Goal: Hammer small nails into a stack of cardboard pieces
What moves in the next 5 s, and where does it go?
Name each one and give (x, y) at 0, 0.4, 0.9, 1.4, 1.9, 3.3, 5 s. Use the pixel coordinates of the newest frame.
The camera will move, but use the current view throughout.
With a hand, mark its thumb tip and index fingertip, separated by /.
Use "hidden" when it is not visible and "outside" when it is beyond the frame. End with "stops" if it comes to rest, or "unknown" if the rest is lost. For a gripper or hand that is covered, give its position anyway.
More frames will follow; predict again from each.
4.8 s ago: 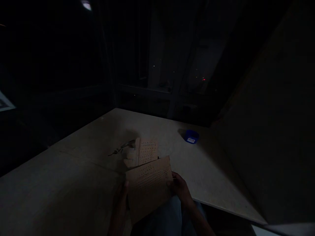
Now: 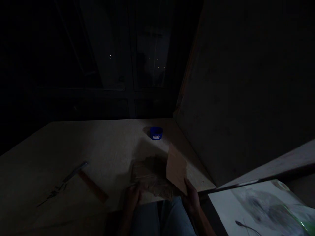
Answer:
perforated rectangular cardboard piece: (177, 169) (149, 178) (150, 178) (154, 178) (152, 178) (151, 178) (154, 177)
stack of torn cardboard pieces: (152, 178) (152, 163) (153, 161) (151, 159) (149, 159) (148, 160) (151, 162)
left hand: (142, 178)/(141, 192) (129, 175)/(128, 175) (140, 172)/(136, 167) (144, 172)/(141, 164) (142, 175)/(138, 166) (154, 173)/(150, 163) (139, 169)/(138, 167)
right hand: (184, 178)/(177, 176) (165, 177)/(163, 179) (170, 171)/(170, 169) (167, 170)/(169, 163) (165, 174)/(166, 164) (159, 178)/(161, 167) (169, 171)/(168, 164)

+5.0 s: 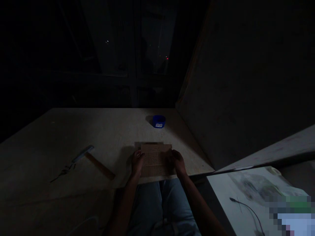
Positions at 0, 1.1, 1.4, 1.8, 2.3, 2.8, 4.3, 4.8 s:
perforated rectangular cardboard piece: (157, 160) (149, 164) (150, 165) (150, 164) (148, 167) (151, 165) stops
wooden-handled hammer: (98, 164) (98, 164) (98, 164) (98, 164) (98, 164) (97, 166) (138, 170) (161, 171)
right hand: (171, 155)/(171, 150) (164, 162)/(164, 152) (158, 167)/(157, 159) (158, 164)/(157, 159) (157, 162)/(155, 154) (100, 174)/(102, 167) (131, 176)/(135, 177) (158, 173)/(160, 176)

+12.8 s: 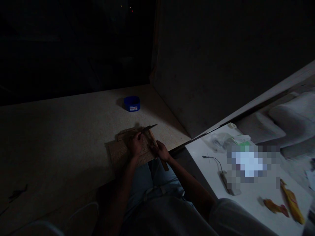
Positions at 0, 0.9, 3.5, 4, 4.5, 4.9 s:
wooden-handled hammer: (156, 146) (157, 146) (160, 144) (161, 144) stops
small metal nail: hidden hidden outside (34, 190) (68, 163) (131, 135)
right hand: (151, 147)/(152, 146) (153, 146)/(153, 147) (158, 148)/(158, 149) unknown

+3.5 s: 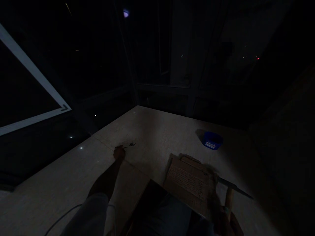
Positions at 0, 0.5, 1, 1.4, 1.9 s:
wooden-handled hammer: (228, 208) (230, 210) (231, 212) stops
small metal nail: (125, 147) (138, 147) (153, 147) (196, 164) (203, 169)

